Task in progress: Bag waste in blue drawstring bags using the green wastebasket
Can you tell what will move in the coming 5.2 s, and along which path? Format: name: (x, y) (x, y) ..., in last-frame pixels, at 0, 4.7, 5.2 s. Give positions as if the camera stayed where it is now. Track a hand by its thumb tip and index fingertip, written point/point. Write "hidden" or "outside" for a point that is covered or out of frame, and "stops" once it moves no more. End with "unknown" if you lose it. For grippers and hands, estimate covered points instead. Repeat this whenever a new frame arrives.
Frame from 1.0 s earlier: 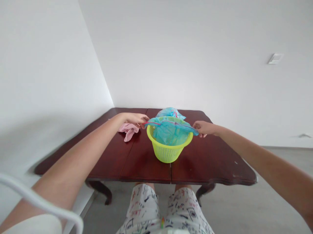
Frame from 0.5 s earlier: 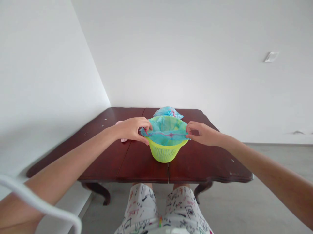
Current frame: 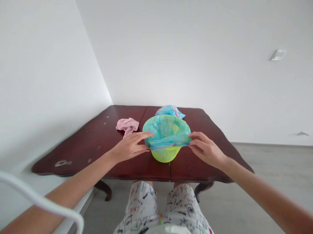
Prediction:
blue drawstring bag: (167, 133) (169, 144) (169, 144)
white and orange plastic waste: hidden (167, 150) (166, 139)
right hand: (191, 146)/(189, 148) (173, 156)/(166, 147) (182, 122)/(178, 119)

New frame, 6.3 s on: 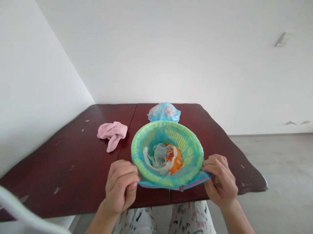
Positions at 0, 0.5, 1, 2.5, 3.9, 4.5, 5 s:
blue drawstring bag: (168, 161) (167, 160) (167, 155) (170, 140) (174, 137) (175, 143) (200, 200)
white and orange plastic waste: (164, 159) (164, 159) (164, 159) (169, 165) hidden hidden hidden
left hand: (133, 181)/(138, 181) (143, 163)/(141, 172) (140, 148)/(139, 156) (103, 105)/(112, 111) (95, 61)/(117, 92) (84, 56)/(98, 99) unknown
right hand: (204, 172)/(202, 172) (196, 168)/(205, 169) (193, 159)/(201, 165) (234, 116)/(233, 116) (292, 73)/(240, 113) (249, 98)/(241, 121) unknown

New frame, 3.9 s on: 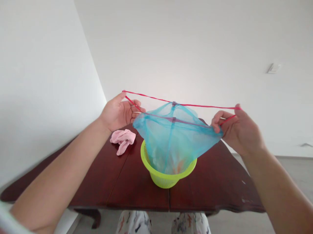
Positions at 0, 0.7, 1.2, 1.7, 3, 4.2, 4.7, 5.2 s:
blue drawstring bag: (173, 138) (172, 139) (177, 155) (167, 188) (168, 155) (171, 160) (169, 162) (170, 167)
left hand: (131, 90)/(138, 107) (133, 93)/(134, 111) (216, 100)/(199, 78) unknown
right hand: (235, 102)/(218, 124) (219, 114)/(216, 129) (277, 61)/(251, 82) (183, 135)/(178, 132) (198, 126)/(200, 130) (181, 146)/(182, 148) (179, 141)/(174, 140) (188, 124)/(175, 131)

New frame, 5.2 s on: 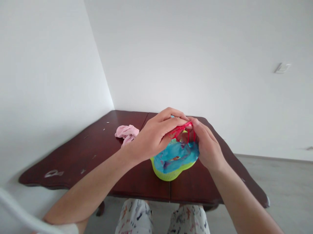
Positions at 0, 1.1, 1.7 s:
left hand: (180, 129)/(192, 129) (171, 154)/(192, 141) (169, 147)/(169, 145)

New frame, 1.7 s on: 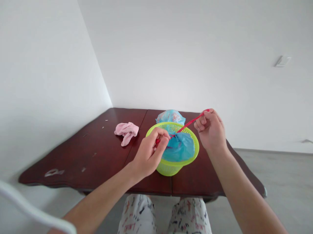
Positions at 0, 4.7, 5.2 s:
blue drawstring bag: (179, 146) (194, 127) (194, 127)
pink towel: (127, 131) (120, 181) (183, 220)
left hand: (170, 143)/(170, 141) (100, 178)/(121, 162) unknown
right hand: (201, 111)/(207, 117) (220, 205)/(226, 190) outside/(204, 217)

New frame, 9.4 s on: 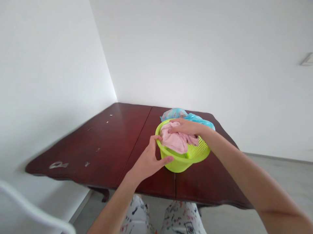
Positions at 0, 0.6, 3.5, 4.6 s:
blue drawstring bag: (201, 122) (201, 122) hidden (208, 125)
green plastic wastebasket: (182, 148) (185, 142) stops
pink towel: (177, 137) (151, 130) (131, 127) (131, 127)
left hand: (173, 159)/(162, 141) (169, 143)/(155, 117) (164, 107)/(164, 109) (177, 111)/(173, 113)
right hand: (169, 131)/(169, 130) (160, 152)/(161, 114) unknown

